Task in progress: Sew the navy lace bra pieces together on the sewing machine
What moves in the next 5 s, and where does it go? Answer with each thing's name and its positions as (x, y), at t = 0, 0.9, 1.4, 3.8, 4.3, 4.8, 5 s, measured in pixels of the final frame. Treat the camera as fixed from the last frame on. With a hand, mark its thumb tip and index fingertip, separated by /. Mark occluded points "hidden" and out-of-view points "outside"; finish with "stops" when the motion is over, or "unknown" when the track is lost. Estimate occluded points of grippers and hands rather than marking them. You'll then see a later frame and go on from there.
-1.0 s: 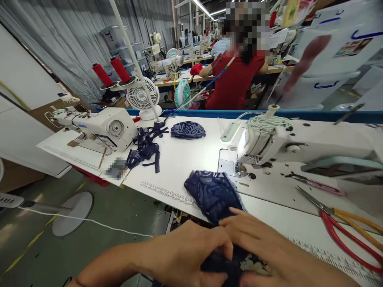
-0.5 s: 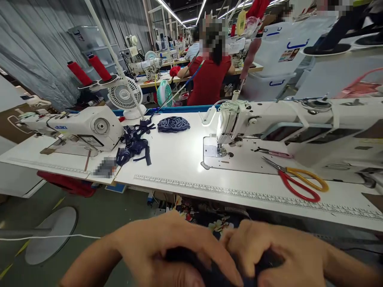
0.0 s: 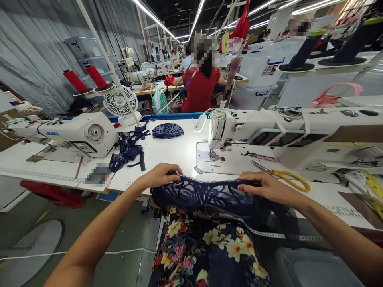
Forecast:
navy lace bra: (211, 198) (206, 175) (205, 172) (206, 166) (211, 171) (218, 169) (216, 170)
left hand: (181, 177)/(182, 175) (183, 157)/(183, 157) (182, 156)/(183, 157) (183, 157)/(182, 158) (182, 155)/(182, 158) (184, 180)/(188, 176) (206, 192)/(212, 181)

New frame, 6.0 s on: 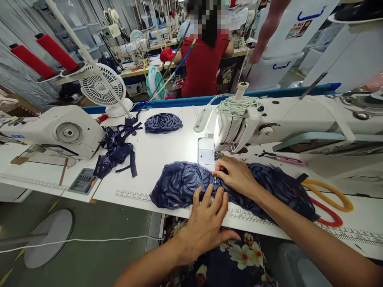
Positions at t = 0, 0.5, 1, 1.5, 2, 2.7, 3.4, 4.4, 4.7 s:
navy lace bra: (218, 187) (216, 187) (217, 186) (216, 187) (216, 184) (216, 185) (218, 190) (215, 194) (215, 195)
left hand: (240, 235)/(227, 195) (238, 235)/(227, 196) (214, 182)/(215, 167) (212, 174)/(213, 175) (212, 173)/(213, 174) (211, 173)/(213, 175) (213, 180)/(212, 181) (207, 196)/(210, 198) (208, 196)/(209, 199)
right hand: (214, 171)/(218, 173) (210, 171)/(216, 173) (224, 175)/(224, 179) (217, 173)/(217, 175) (218, 172)/(219, 176) (218, 172)/(220, 176) (225, 181)/(222, 182) (223, 196)/(219, 199) (223, 195)/(222, 200)

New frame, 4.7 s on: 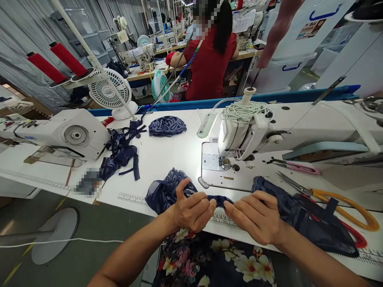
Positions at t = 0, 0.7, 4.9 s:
navy lace bra: (220, 203) (227, 203) (225, 226)
left hand: (211, 204)/(213, 207) (212, 180)/(220, 184) (221, 206)/(230, 200)
right hand: (228, 204)/(226, 208) (225, 238)/(216, 220) unknown

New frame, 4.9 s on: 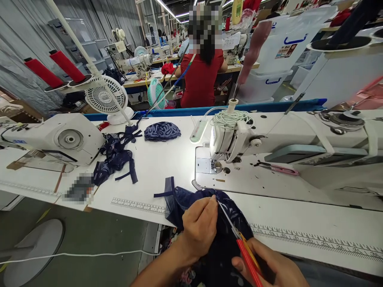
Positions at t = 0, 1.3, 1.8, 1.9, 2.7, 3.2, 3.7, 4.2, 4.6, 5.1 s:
navy lace bra: (217, 223) (221, 232) (224, 235) (223, 235) (182, 272) outside outside outside outside outside
scissors with red and yellow handles: hidden (250, 237) (270, 231) (285, 215) (287, 200) stops
left hand: (213, 206)/(220, 199) (221, 208)/(222, 213) (218, 215)/(221, 218) (214, 208)/(213, 213) (178, 243)/(176, 226) outside outside (211, 274)/(215, 276) (217, 258)/(217, 261) (223, 257)/(222, 262)

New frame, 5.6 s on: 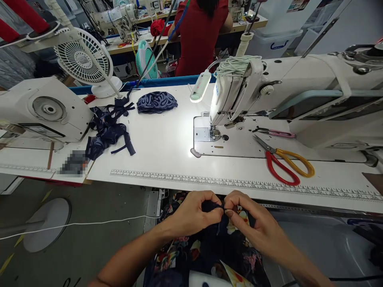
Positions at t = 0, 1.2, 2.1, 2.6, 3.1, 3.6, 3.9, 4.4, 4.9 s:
navy lace bra: (214, 230) (174, 169) (188, 164) stops
left hand: (222, 211)/(222, 212) (196, 137)/(198, 140) (214, 160)/(215, 147) (214, 158)/(213, 148) (213, 158)/(213, 148) (214, 159)/(214, 143) (214, 157)/(215, 142) stops
right hand: (230, 209)/(230, 215) (194, 139)/(203, 150) (224, 138)/(217, 143) unknown

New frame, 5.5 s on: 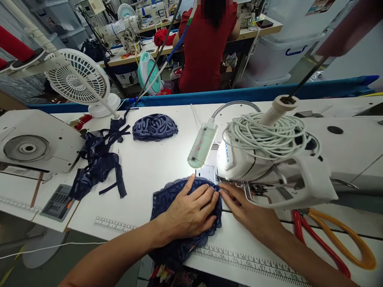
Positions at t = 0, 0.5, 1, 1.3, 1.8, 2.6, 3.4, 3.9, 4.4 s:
navy lace bra: (184, 220) (184, 222) (184, 222) (183, 222) (185, 216) (186, 211) (185, 210) (184, 207) (184, 207)
left hand: (216, 217)/(221, 195) (216, 218)/(220, 197) (216, 218)/(221, 198) (216, 219)/(221, 197) (218, 211)/(222, 190) (216, 202)/(220, 183) (215, 201)/(220, 184) stops

